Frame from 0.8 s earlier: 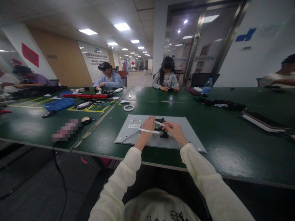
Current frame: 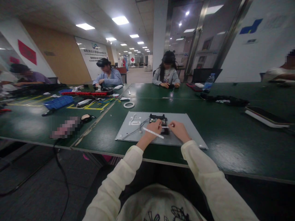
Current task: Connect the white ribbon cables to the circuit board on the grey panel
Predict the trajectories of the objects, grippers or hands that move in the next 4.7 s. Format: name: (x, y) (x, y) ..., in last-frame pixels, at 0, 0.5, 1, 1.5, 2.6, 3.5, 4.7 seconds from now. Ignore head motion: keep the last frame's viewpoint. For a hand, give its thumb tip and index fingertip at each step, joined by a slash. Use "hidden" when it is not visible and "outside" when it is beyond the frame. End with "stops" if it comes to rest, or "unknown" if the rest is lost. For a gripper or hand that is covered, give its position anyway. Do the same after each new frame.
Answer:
left hand: (160, 126)/(161, 124) (160, 126)/(161, 122) (159, 127)/(161, 124) (160, 129)/(161, 126) (162, 127)/(160, 127) (160, 126)/(159, 127) (152, 120)/(151, 120)
right hand: (169, 125)/(170, 127) (169, 126)/(169, 127) (169, 126)/(170, 128) (169, 128)/(171, 129) (170, 127)/(171, 126) (165, 125)/(164, 125) (161, 127)/(161, 126)

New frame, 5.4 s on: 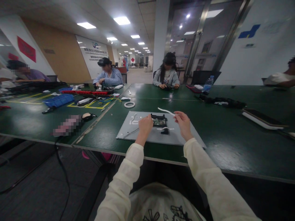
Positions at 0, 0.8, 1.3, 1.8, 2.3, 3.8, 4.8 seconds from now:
white ribbon strip: (167, 112) (161, 115) (164, 117) (164, 117) (164, 118) (159, 116) hidden
white ribbon strip: (134, 117) (134, 117) (134, 117) (134, 117) (134, 117) (133, 115) (148, 113)
left hand: (150, 119)/(149, 119) (152, 118)/(152, 118) (158, 115)/(161, 114) (158, 118)/(161, 118) (158, 118)/(162, 117) (132, 115)/(132, 115) (148, 114)/(148, 112)
right hand: (176, 115)/(175, 113) (169, 118)/(167, 118) (169, 119)/(167, 118) (169, 119)/(168, 119) (168, 120)/(168, 119) (168, 118)/(167, 117) (158, 121)/(156, 117)

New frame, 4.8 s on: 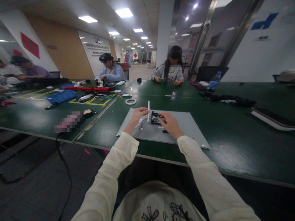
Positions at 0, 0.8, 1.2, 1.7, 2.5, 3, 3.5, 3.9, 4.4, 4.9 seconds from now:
grey panel with circuit board: (161, 126) (161, 126) (161, 126) (161, 126) (161, 126) (161, 126) (161, 126) (161, 127) (168, 123) (180, 122)
white ribbon strip: (149, 111) (150, 112) (148, 119) (145, 121) (144, 121) (144, 121) (143, 119) stops
left hand: (149, 112)/(149, 110) (152, 114)/(151, 113) (148, 115)/(148, 115) (145, 116)/(144, 117) (145, 117)/(144, 117) (144, 116)/(143, 116) (140, 113)/(139, 113) stops
right hand: (160, 119)/(158, 115) (153, 124)/(150, 123) (151, 127)/(148, 127) (148, 128)/(147, 129) (147, 129)/(146, 129) unknown

